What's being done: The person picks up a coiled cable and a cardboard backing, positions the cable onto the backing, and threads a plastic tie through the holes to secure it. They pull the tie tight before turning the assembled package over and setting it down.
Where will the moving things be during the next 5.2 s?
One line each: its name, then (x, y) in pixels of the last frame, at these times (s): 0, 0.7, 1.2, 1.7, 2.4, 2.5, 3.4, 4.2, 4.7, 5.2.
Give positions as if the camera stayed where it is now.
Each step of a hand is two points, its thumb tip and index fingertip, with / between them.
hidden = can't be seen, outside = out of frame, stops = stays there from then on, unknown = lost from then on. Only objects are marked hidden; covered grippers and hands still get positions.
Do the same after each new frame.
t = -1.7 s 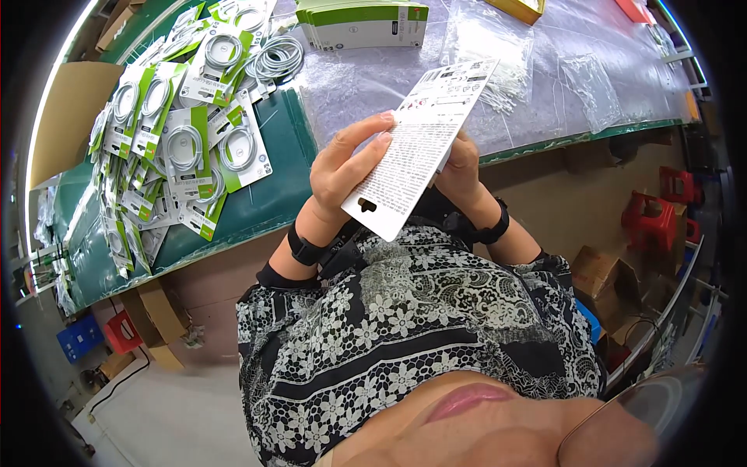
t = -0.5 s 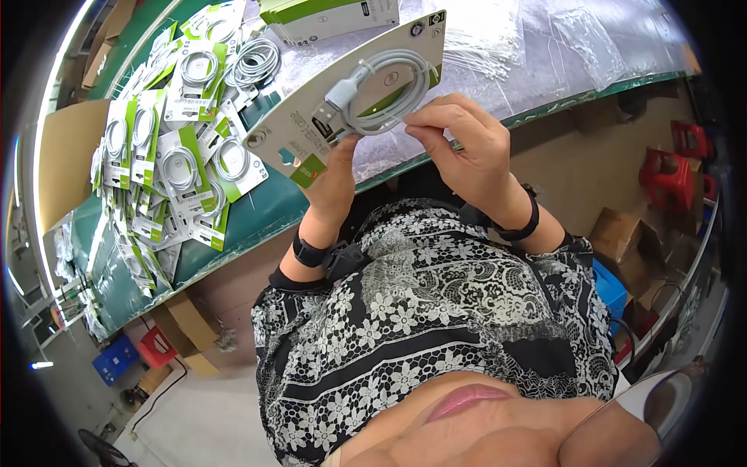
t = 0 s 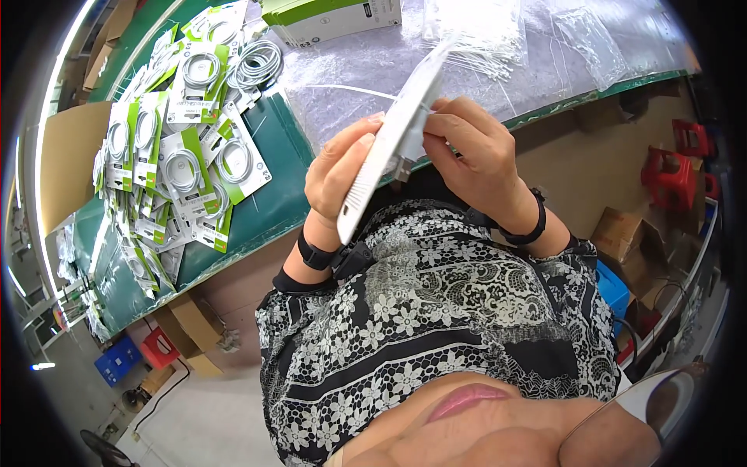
backing card with coiled cable: (394, 134) (360, 118) (361, 118) (367, 117) (364, 122) (366, 113) (374, 110) (369, 92) (367, 90) (357, 94)
white plastic zip tie: (356, 90) (401, 133) (396, 133) (393, 133) (397, 152) (398, 154) (395, 137) (384, 112) (390, 110) (378, 111)
left hand: (380, 151)/(366, 132) (363, 148)/(358, 131) (365, 151)/(360, 137) (367, 156)/(359, 141) (366, 157)/(356, 137) (357, 152)/(349, 129) (353, 147)/(359, 117) (345, 119)/(360, 103) (342, 113)/(368, 100) (360, 117)/(367, 104)
right hand: (426, 132)/(420, 119) (419, 138)/(413, 125) (413, 136)/(407, 126) (413, 135)/(409, 125) (463, 125)/(461, 104) (464, 105)/(463, 86) (410, 132)/(407, 98) (398, 120)/(387, 108) (406, 110)/(406, 100) (400, 105)/(389, 104)

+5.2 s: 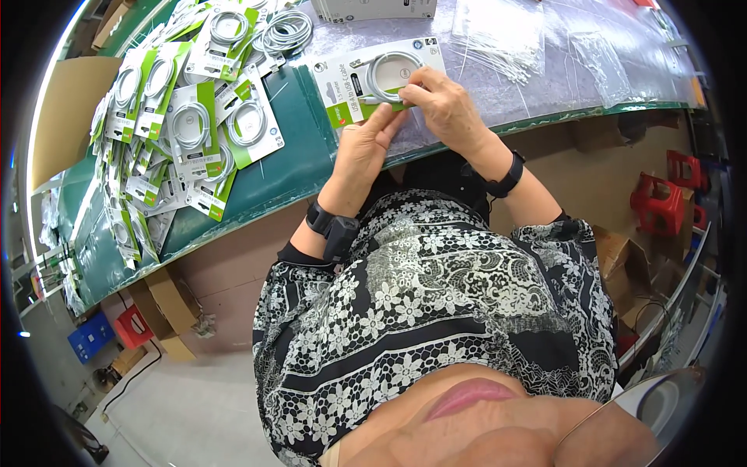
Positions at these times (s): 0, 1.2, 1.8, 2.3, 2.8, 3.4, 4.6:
backing card with coiled cable: (378, 78) (363, 87) (373, 95) (375, 97) (373, 96) (359, 81) (373, 73)
white plastic zip tie: (397, 98) hidden (375, 118) (377, 124) (383, 117) (368, 109) hidden
left hand: (379, 100)/(386, 90) (357, 112)/(363, 108) (368, 125)/(369, 115) (369, 130)/(372, 121) (355, 123)/(357, 115) (363, 106)/(362, 95) (375, 107)/(361, 83)
right hand: (418, 96)/(408, 92) (388, 107)/(392, 101) (387, 115)/(393, 112) (389, 124)/(393, 122) (392, 119)/(397, 114) (389, 112)/(388, 107) (404, 100)/(404, 91)

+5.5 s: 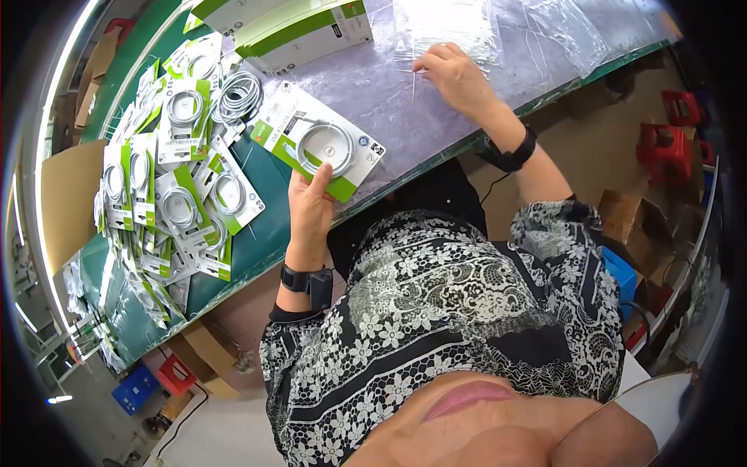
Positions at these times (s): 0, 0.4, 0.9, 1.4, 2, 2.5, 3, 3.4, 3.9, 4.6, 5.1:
backing card with coiled cable: (317, 140) (324, 133) (263, 126) (270, 125) (297, 106) (287, 107) (286, 108) (290, 100) (432, 167) (444, 199) (290, 100)
white plastic zip tie: (414, 82) (363, 63) (280, 155) (275, 158) (324, 146) (304, 147) (308, 157) (313, 153) (329, 171) (330, 195) (335, 153)
left hand: (330, 162)/(322, 142) (321, 154)/(323, 135) (279, 149)/(284, 145) (288, 149)/(291, 145) (301, 139)/(296, 112) (312, 139)/(288, 116) (312, 141)/(291, 117) (320, 142)/(306, 120) (355, 165)/(356, 155) (370, 182)/(364, 171) (330, 151)/(304, 128)
right hand: (418, 75)/(415, 71) (383, 74)/(379, 74) (319, 138)/(315, 134) (315, 144)/(310, 141) (351, 126)/(343, 107) (344, 128)/(336, 116) (350, 145)/(337, 144) (359, 144)/(341, 141) (380, 144)/(364, 131) (371, 153)/(363, 141) (361, 146)/(353, 132)

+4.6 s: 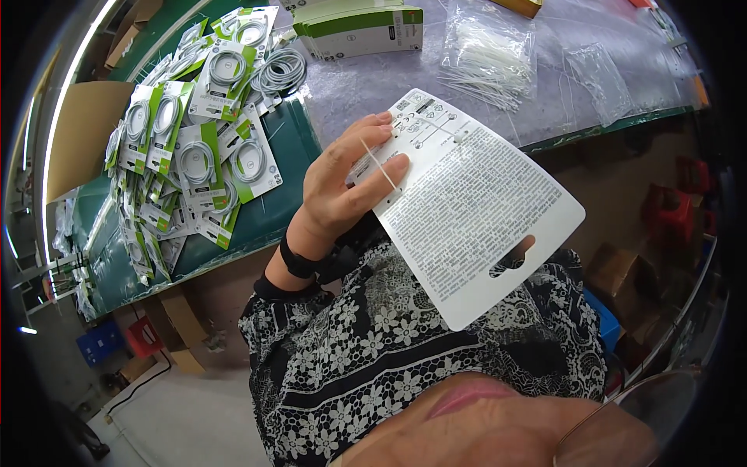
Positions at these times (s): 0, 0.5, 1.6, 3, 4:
backing card with coiled cable: (469, 204) (347, 79) (459, 164) (357, 89) (341, 100)
white plastic zip tie: (381, 166) (386, 135) (377, 143) (380, 143) hidden
left hand: (404, 173)/(408, 158) (371, 136)/(352, 109) (398, 155)/(394, 138) (369, 135)/(359, 108) (353, 112)/(349, 96)
right hand: (408, 148)/(405, 135) (401, 140)/(398, 124) (404, 149)/(400, 126) (401, 125)/(393, 104) (388, 157)/(374, 141)

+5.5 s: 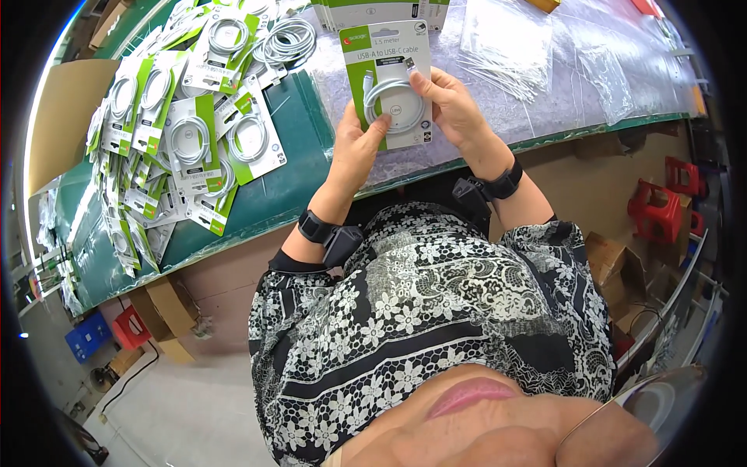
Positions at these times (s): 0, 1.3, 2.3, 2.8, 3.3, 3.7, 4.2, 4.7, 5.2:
backing card with coiled cable: (389, 85) (371, 86) (214, 43) (206, 14) stops
coiled white USB cable: (289, 41) (289, 41) (289, 41) (304, 39) (402, 42) (383, 56) (397, 67) (408, 71) (417, 71)
left hand: (389, 115)/(379, 93) (367, 110)/(365, 90) (229, 72)/(237, 59) (298, 48)/(295, 46) (356, 58)/(353, 53) (351, 75)/(362, 60) (350, 81)/(369, 68) (364, 75)/(386, 73) (387, 67)/(401, 71)
right hand: (419, 69)/(399, 75) (436, 61)/(437, 53) (409, 77)/(400, 77) (395, 85)/(388, 82) (395, 67)/(382, 57) (398, 78)/(384, 74) (427, 71)/(416, 70) (435, 67)/(423, 70) (423, 73)/(410, 65)

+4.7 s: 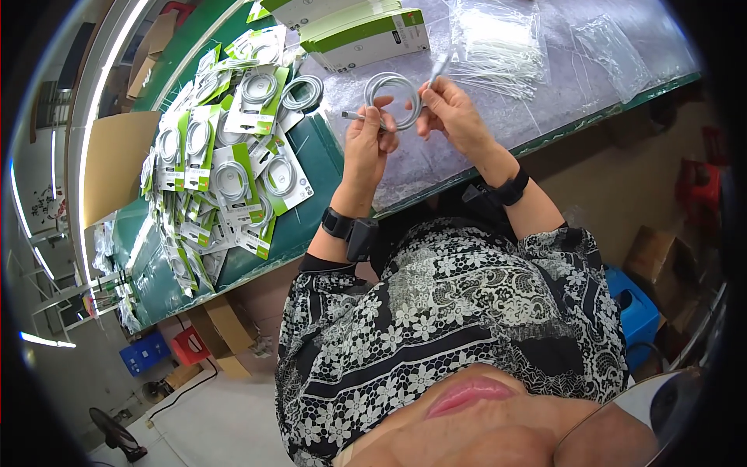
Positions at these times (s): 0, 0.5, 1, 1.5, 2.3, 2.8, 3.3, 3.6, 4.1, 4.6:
coiled white USB cable: (392, 100) (406, 98) (402, 85) (402, 89) (414, 99) (414, 105) (404, 101) stops
left hand: (368, 107)/(390, 101) (389, 96)/(404, 96) (371, 95)/(375, 76) (371, 96)/(374, 78) (378, 108)/(381, 89) (379, 109)/(385, 91) (372, 108)/(374, 90) (371, 108)/(375, 90) (374, 111)/(377, 92) (367, 111)/(368, 90)
right hand: (430, 87)/(421, 92) (425, 94)/(414, 88) (443, 84)/(426, 76) (422, 99)/(415, 105) (441, 86)/(430, 79) (442, 91)/(432, 88) (436, 103)/(430, 105) (440, 101)/(433, 101) (449, 95)/(438, 98) (444, 107)/(429, 111)

